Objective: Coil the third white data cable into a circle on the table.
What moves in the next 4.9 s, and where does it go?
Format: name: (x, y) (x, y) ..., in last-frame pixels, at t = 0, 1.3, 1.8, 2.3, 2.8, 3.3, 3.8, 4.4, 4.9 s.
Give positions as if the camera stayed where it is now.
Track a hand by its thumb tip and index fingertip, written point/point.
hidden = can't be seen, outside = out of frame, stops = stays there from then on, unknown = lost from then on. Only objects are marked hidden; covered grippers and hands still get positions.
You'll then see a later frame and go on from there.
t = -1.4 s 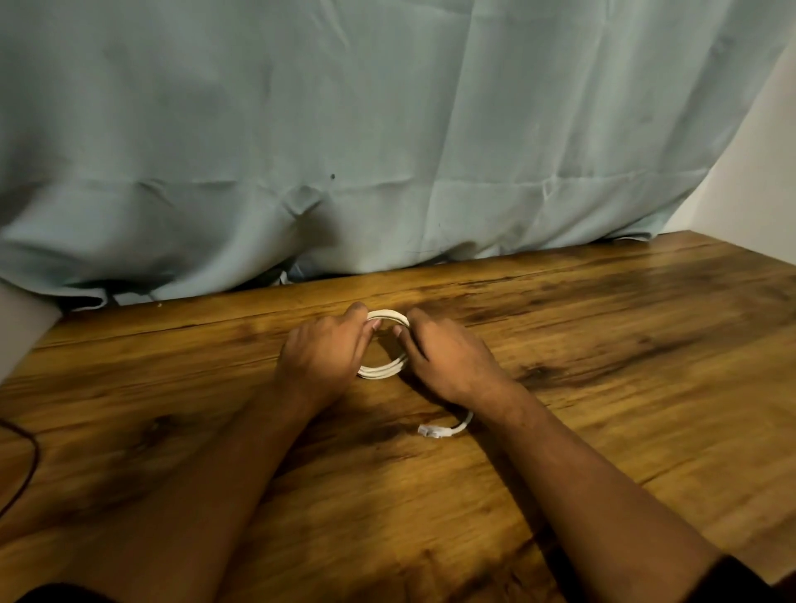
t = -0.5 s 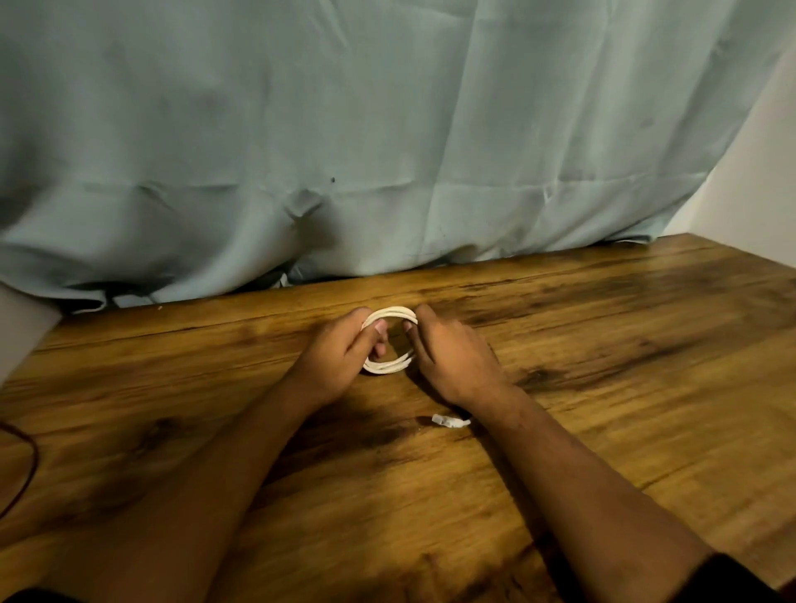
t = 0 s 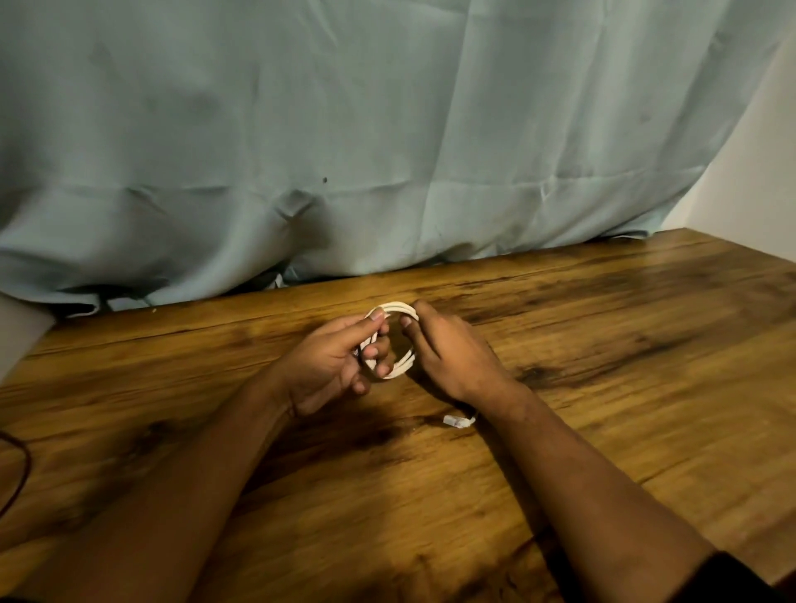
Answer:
white data cable: (389, 341) (330, 298) (329, 304) (346, 309) (362, 306) (371, 335) (366, 353) (372, 355) (382, 351)
left hand: (384, 313)/(390, 332) (297, 273)/(304, 290) (294, 276)/(307, 289) (322, 287)/(348, 289) (347, 291)/(373, 296) (364, 303)/(375, 322) (372, 300)/(374, 343) (365, 290)/(364, 333) (379, 330)/(376, 317)
right hand: (401, 317)/(406, 323) (398, 322)/(389, 324) (378, 345)/(373, 337) (366, 342)/(355, 334) (366, 344)/(384, 337) (389, 313)/(402, 280) (369, 340)/(372, 305) (372, 334)/(387, 326) (390, 326)/(403, 331)

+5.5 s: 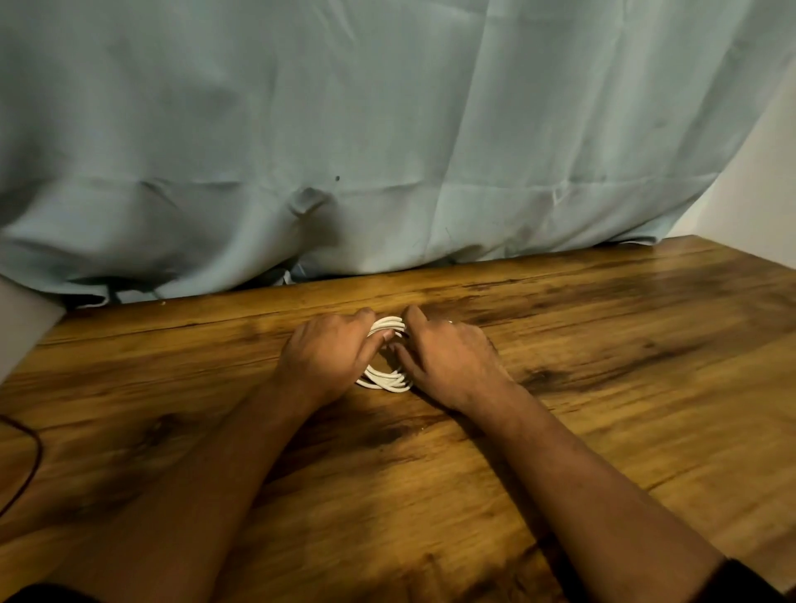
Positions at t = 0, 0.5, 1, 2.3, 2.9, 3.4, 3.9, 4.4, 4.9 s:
white data cable: (386, 354) (396, 346) (391, 352) (391, 349) (391, 345) (391, 336) (385, 339) (383, 340) (396, 336)
left hand: (389, 329)/(369, 324) (384, 328)/(379, 303) (388, 329)/(372, 318) (381, 328)/(377, 311) (391, 326)/(390, 332) (395, 323)/(407, 321) (379, 292)/(374, 330) (373, 297)/(364, 329) (382, 326)/(381, 308)
right hand: (391, 338)/(405, 324) (404, 326)/(418, 325) (399, 333)/(415, 333) (401, 329)/(413, 331) (401, 325)/(407, 329) (409, 318)/(417, 323) (395, 322)/(406, 326) (390, 326)/(399, 323) (409, 329)/(419, 315)

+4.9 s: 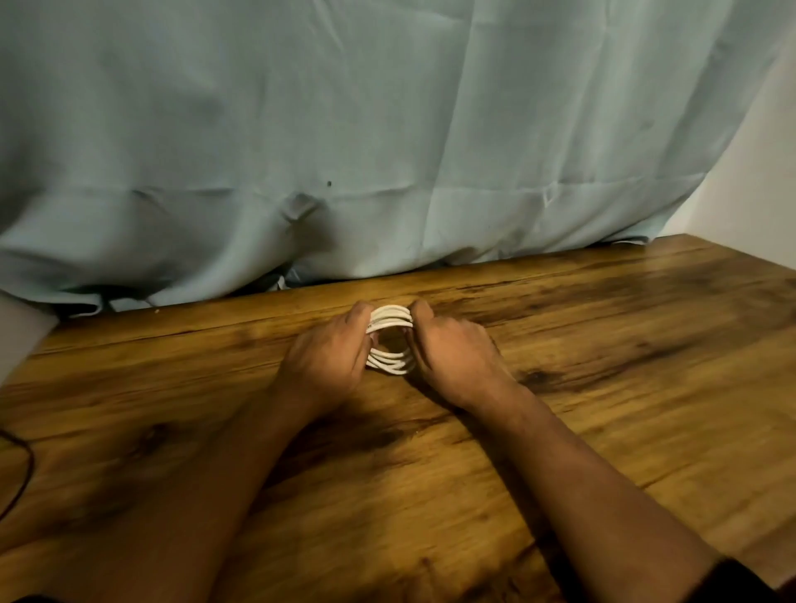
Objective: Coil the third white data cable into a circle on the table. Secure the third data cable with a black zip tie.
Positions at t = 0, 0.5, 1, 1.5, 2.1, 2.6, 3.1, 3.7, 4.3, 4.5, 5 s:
white data cable: (389, 339) (388, 346) (388, 347) (347, 359) (44, 362) (0, 368) (236, 353) (351, 316) (377, 331) (381, 332) (385, 332)
black zip tie: (30, 471) (30, 471) (30, 471) (30, 471) (30, 471) (108, 488) (388, 384) (429, 354) (408, 346) stops
left hand: (375, 330)/(374, 312) (382, 335)/(392, 335) (389, 319)/(400, 335) (340, 313)/(334, 350) outside outside (211, 312)/(219, 350) (331, 283)/(349, 312) (353, 303)/(372, 310) (355, 305)/(374, 310) (365, 299)/(380, 319)
right hand: (402, 332)/(412, 319) (405, 332)/(413, 326) (398, 327)/(408, 323) (351, 343)/(363, 337) (103, 471)/(118, 458) (77, 461)/(81, 454) (373, 367)/(361, 363) (426, 339)/(422, 336) (400, 338)/(412, 326) (397, 337)/(411, 329) (391, 338)/(408, 331)

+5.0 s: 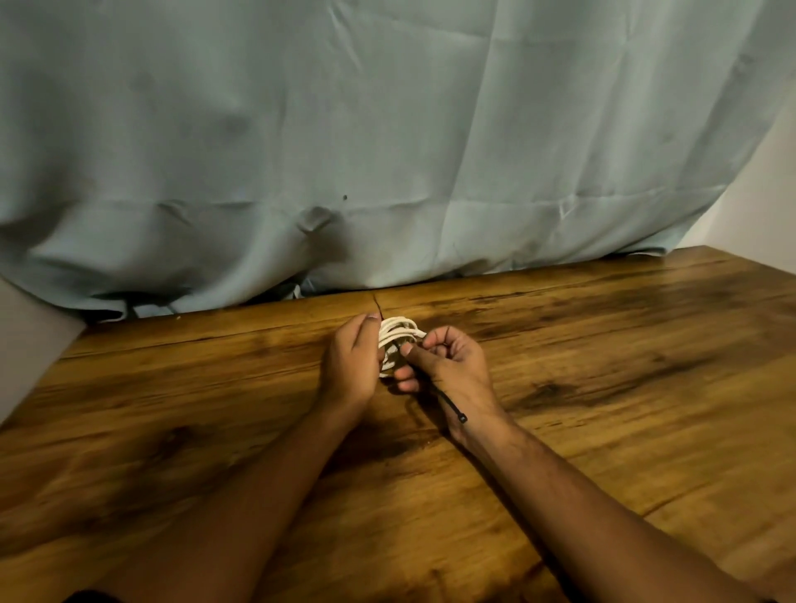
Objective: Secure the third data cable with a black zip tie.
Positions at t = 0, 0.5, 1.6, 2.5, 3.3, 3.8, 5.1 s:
white data cable: (396, 342) (386, 339) (390, 344) (408, 354) (409, 357) (404, 358) (420, 372)
black zip tie: (415, 357) (423, 343) (428, 335) (441, 373) (440, 377) (438, 375) (439, 382)
left hand: (376, 310)/(391, 329) (371, 311)/(371, 338) (383, 326)/(373, 335) (414, 352)/(406, 349) (416, 355)/(412, 346) (407, 348)/(399, 345) (424, 343)/(424, 344)
right hand: (401, 348)/(417, 342) (419, 360)/(405, 341) (480, 294)/(466, 287) (439, 323)/(436, 312) (432, 326)/(430, 318) (433, 330)/(428, 323) (429, 341)/(432, 334)

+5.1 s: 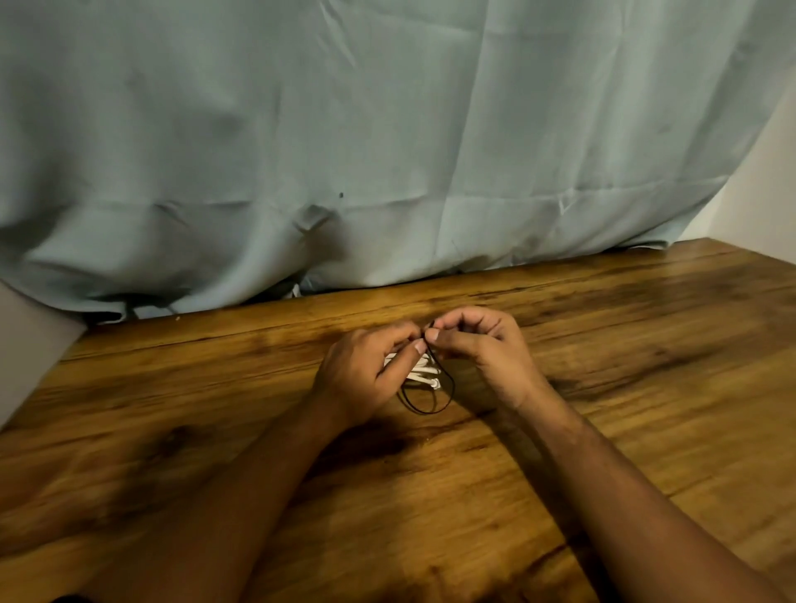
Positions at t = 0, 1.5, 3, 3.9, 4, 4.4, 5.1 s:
white data cable: (418, 369) (428, 368) (422, 366) (444, 373) (446, 375) (444, 375) (419, 364)
black zip tie: (438, 379) (449, 314) (439, 308) (454, 315) (454, 316) (447, 333) (414, 344)
left hand: (422, 340)/(422, 341) (427, 338)/(429, 355) (414, 315)/(424, 340) (434, 329)/(428, 357) (439, 332)/(429, 360) (438, 327)/(443, 346) (400, 316)/(410, 339)
right hand: (427, 338)/(430, 331) (457, 303)/(458, 306) (427, 320)/(431, 319) (444, 322)/(446, 323) (443, 330)/(448, 331) (439, 335)/(449, 324) (410, 361)/(421, 358)

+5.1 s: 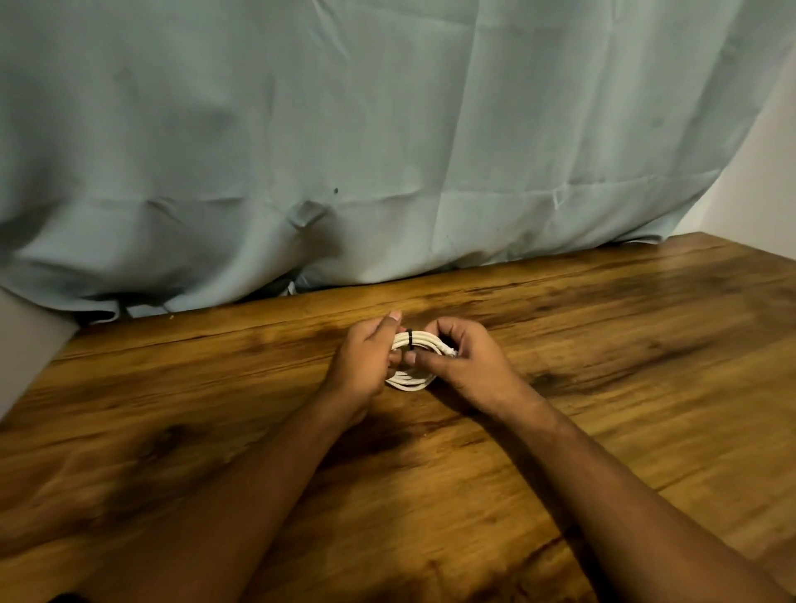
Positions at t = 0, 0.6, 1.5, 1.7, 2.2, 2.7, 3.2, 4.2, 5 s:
white data cable: (415, 359) (412, 363) (435, 368) (422, 362) (416, 358) (424, 363) (435, 370) (416, 360) (409, 356)
black zip tie: (410, 339) (416, 352) (437, 331) (420, 343) (412, 345) (428, 333) (436, 343) (414, 339) (411, 330)
left hand: (396, 312)/(407, 335) (393, 314)/(403, 337) (426, 318)/(436, 341) (406, 307)/(421, 338) (393, 307)/(410, 333) (412, 311)/(416, 330) (419, 319)/(436, 333) (393, 309)/(413, 330) (385, 301)/(405, 328)
right hand: (407, 357)/(418, 353) (416, 338)/(414, 327) (426, 334)/(427, 339) (428, 319)/(422, 330) (408, 360)/(412, 349) (426, 323)/(425, 330) (427, 338)/(424, 345) (418, 368)/(410, 362) (421, 327)/(423, 326)

